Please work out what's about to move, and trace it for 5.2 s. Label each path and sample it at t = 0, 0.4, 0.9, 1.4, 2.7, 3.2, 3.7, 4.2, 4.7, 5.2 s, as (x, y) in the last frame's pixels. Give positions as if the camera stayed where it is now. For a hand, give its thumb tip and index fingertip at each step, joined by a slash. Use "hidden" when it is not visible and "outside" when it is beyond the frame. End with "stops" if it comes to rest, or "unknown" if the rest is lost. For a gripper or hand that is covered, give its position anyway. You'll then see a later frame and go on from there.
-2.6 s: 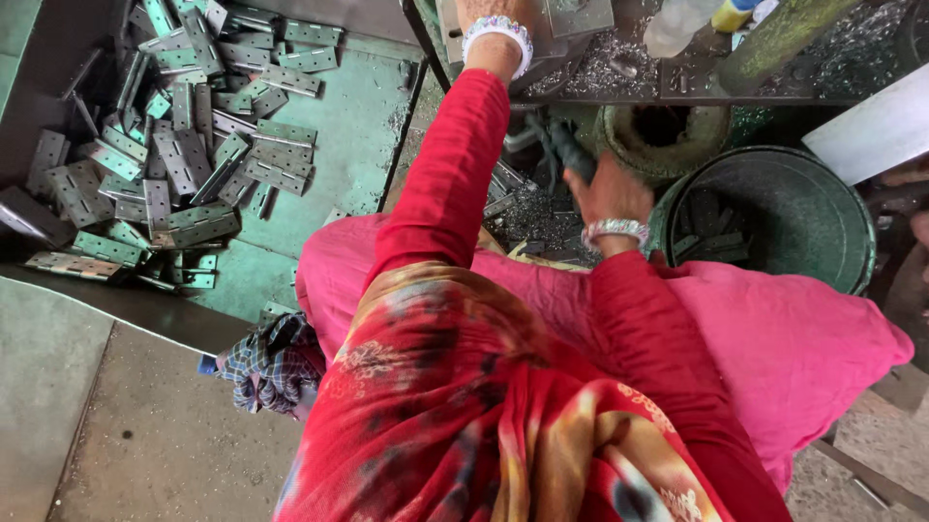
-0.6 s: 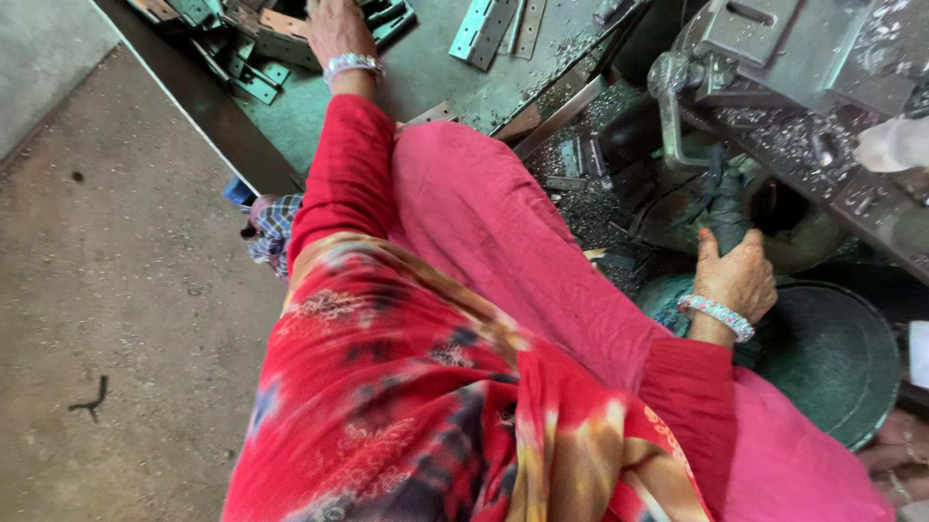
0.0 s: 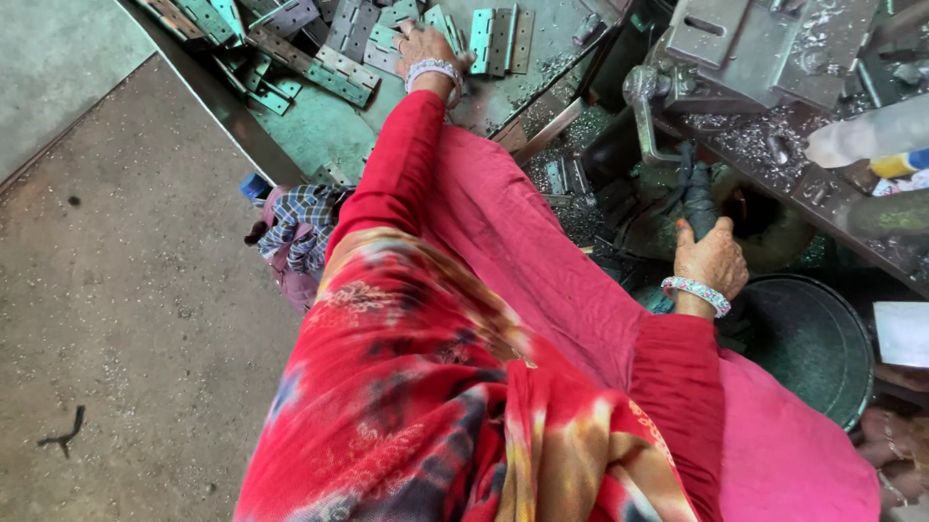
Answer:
steel hinge: hidden (475, 56) (489, 57) (483, 45) (726, 35) (728, 36) (736, 25) (744, 12) (753, 0) outside
left hand: (464, 60)/(436, 33) (479, 87)/(464, 46) (472, 74)/(465, 48) (484, 57)/(474, 37) (723, 81)/(719, 62) (726, 84)/(719, 69) (724, 59)/(733, 39) (714, 50)/(708, 50) (744, 51)/(727, 36) (766, 57)/(757, 10)
right hand: (680, 225)/(714, 235) (675, 227)/(711, 235) (679, 222)/(714, 233) (678, 218)/(710, 226) (676, 223)/(707, 230) (678, 222)/(708, 231) (683, 219)/(711, 230) (686, 216)/(715, 229) (697, 218)/(729, 227) (698, 220)/(729, 231)

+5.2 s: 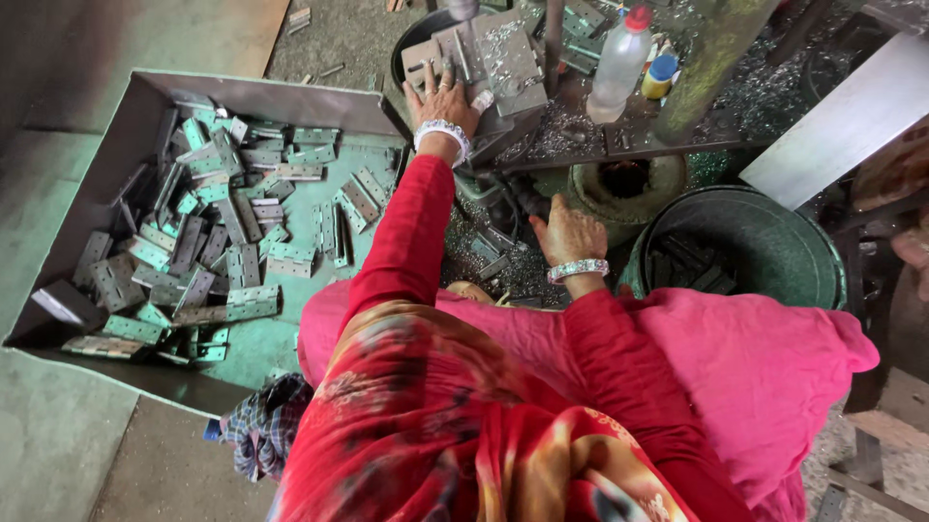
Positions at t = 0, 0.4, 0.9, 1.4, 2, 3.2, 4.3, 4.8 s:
cloth-wrapped machine lever handle: (531, 199) (541, 198) (532, 201) (534, 200) (539, 217) (536, 210) stops
steel hinge: (462, 61) (486, 128) (469, 89) (471, 89) (462, 86) hidden hidden hidden
left hand: (484, 99)/(460, 77) (483, 164)/(473, 130) (484, 111)/(476, 88) (489, 110)/(474, 101) (477, 113)/(471, 99) unknown

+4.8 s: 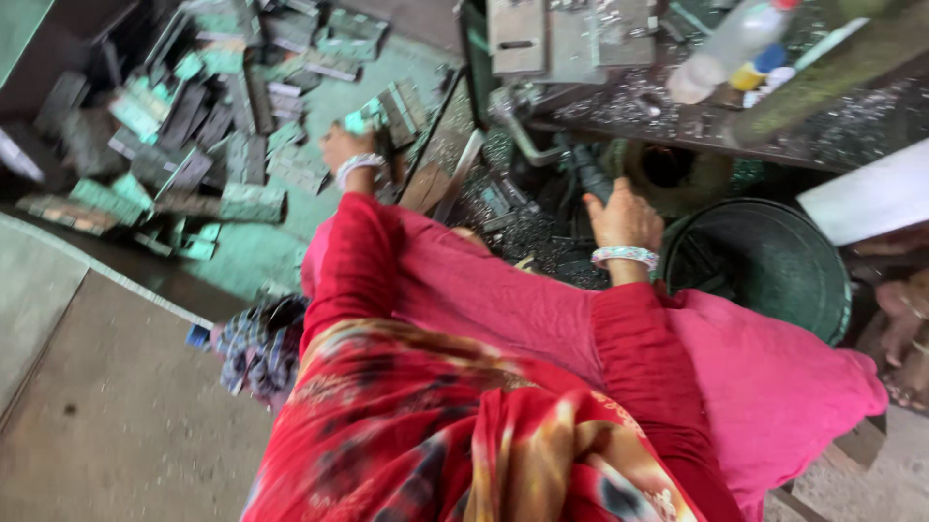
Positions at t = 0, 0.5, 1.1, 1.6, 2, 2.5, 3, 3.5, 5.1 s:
steel hinge: hidden (373, 128) (370, 118) (365, 122) (371, 125) (402, 126) (573, 60) (556, 36) hidden
left hand: (374, 126)/(334, 126) (391, 136)/(343, 114) (371, 125)/(349, 126) (375, 142)/(357, 134) (378, 137)/(353, 140) (416, 126)/(404, 114) (583, 99)/(583, 70) (577, 71)/(560, 64) (559, 35)/(558, 22)

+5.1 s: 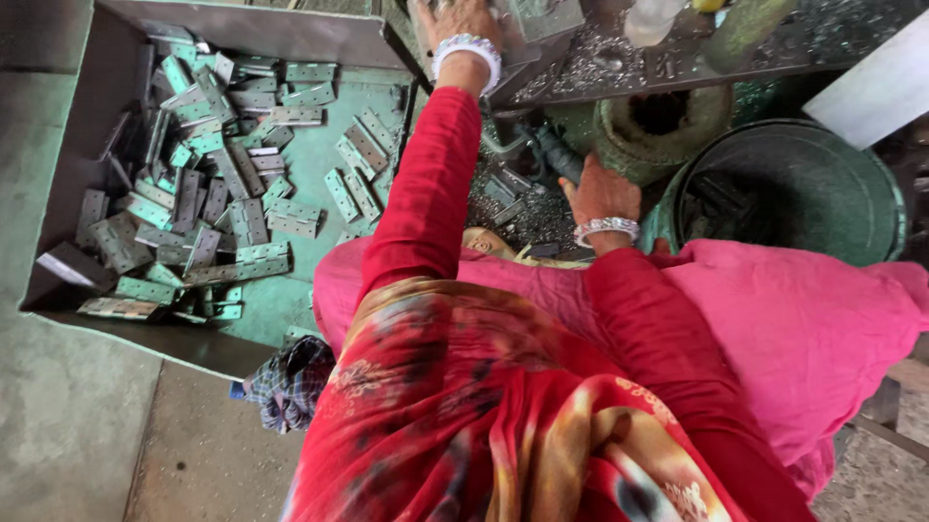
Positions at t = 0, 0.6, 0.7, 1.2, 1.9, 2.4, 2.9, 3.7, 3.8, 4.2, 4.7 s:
steel hinge: hidden outside outside outside (493, 33) outside (504, 28) (497, 32) (491, 28) (498, 23) (496, 20)
left hand: (484, 14)/(482, 0) (489, 8)/outside (498, 27)/(483, 6) (511, 27)/outside (495, 84)/(491, 24) (509, 14)/outside (526, 61)/(496, 35) (502, 69)/(487, 60) (506, 57)/(483, 44) (512, 63)/(490, 53) (505, 54)/(489, 37)
right hand: (559, 181)/(590, 174) (562, 176)/(591, 169) (562, 173)/(591, 161) (562, 167)/(591, 158) (565, 163)/(592, 152) (566, 163)/(594, 151) (560, 172)/(590, 157) (562, 181)/(593, 171) stops

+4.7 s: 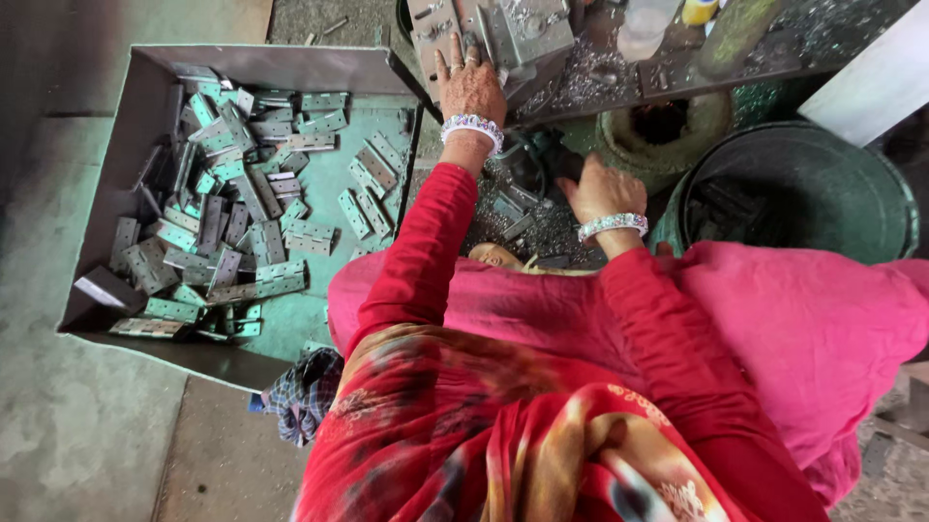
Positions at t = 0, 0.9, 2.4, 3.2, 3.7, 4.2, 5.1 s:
steel hinge: (489, 36) (474, 18) hidden hidden hidden hidden hidden
steel hinge: (373, 212) (373, 212) (373, 212) (331, 171) (326, 164) (333, 176) (358, 167)
left hand: (499, 68)/(484, 53) (484, 47)/(474, 26) (477, 28)/outside (351, 173)/(333, 173) (364, 157)/(334, 145) (354, 161)/(338, 175) (369, 164)/(364, 151)

